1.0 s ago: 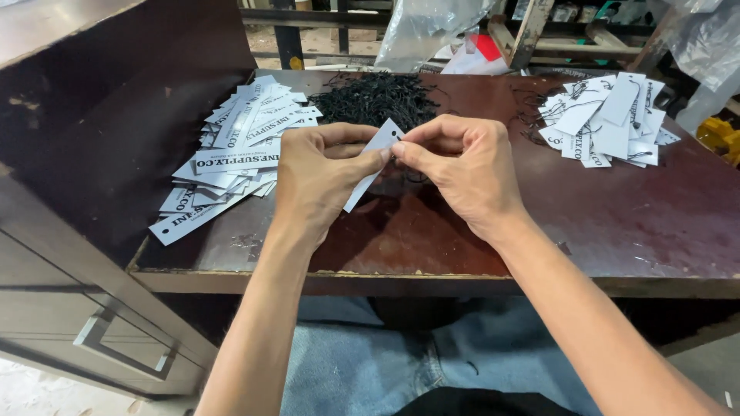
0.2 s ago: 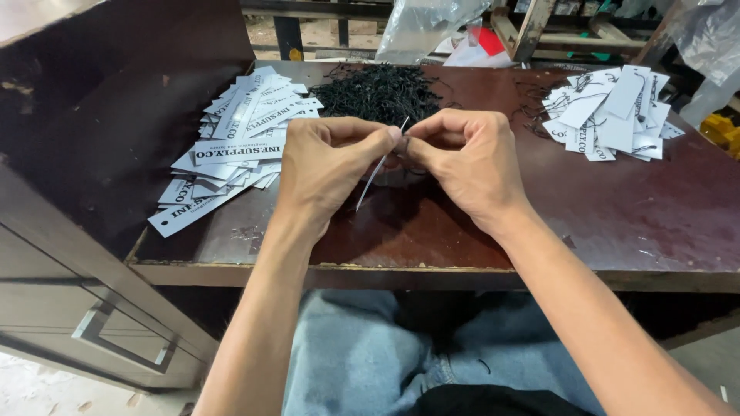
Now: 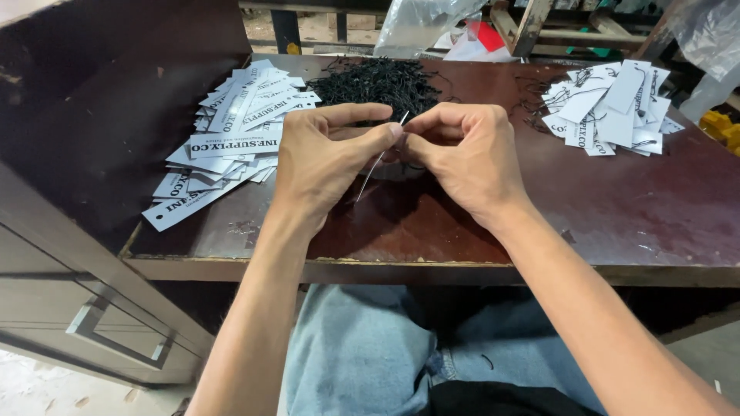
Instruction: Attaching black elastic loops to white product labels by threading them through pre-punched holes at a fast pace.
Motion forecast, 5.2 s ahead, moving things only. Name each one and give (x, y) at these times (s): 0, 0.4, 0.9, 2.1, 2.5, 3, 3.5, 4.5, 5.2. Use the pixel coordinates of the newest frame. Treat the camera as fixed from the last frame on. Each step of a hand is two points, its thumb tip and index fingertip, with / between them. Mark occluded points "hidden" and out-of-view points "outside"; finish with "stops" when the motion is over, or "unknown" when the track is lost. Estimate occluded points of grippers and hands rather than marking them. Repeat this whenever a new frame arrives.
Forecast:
white INF.SUPPLY.CO label: (379, 158) (379, 162) (379, 166) (377, 164) (373, 172) (378, 162) (376, 156) (352, 132) (361, 127)
black elastic loop: (407, 163) (410, 161) (412, 161) (403, 124) (398, 131) (400, 134) (412, 115) (420, 99) (381, 91)
left hand: (404, 133)/(396, 113) (407, 134)/(397, 120) (410, 141)/(397, 113) (385, 123)/(393, 116) (398, 111)/(398, 101) (389, 138)/(390, 116) (379, 137)/(383, 110) (347, 115)/(341, 84) (359, 104)/(353, 85)
right hand: (387, 142)/(392, 133) (390, 138)/(394, 129) (400, 132)/(396, 121) (405, 129)/(398, 116) (385, 137)/(388, 121) (392, 132)/(397, 122) (407, 121)/(411, 112) (460, 104)/(461, 101) (420, 113)/(420, 109)

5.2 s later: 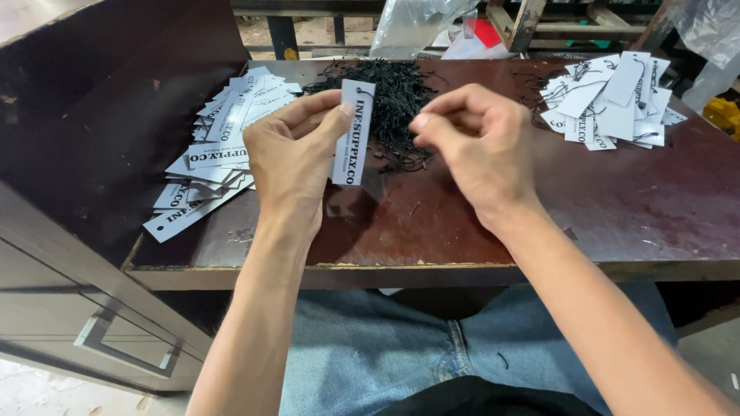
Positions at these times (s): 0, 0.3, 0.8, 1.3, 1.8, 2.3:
white INF.SUPPLY.CO label: (353, 133) (365, 123) (455, 78) (609, 82) (623, 77) (623, 77)
black elastic loop: (371, 96) (368, 83) (457, 41) (626, 67) (630, 71) (635, 75)
left hand: (353, 109)/(347, 90) (358, 102)/(348, 92) (370, 107)/(357, 93) (367, 111)/(371, 115) (366, 111)/(372, 116) (368, 115)/(378, 123)
right hand: (415, 115)/(415, 111) (390, 146)/(385, 142) (468, 102)/(462, 99) (617, 83)/(627, 93) (577, 111)/(564, 109) (488, 87)/(483, 79)

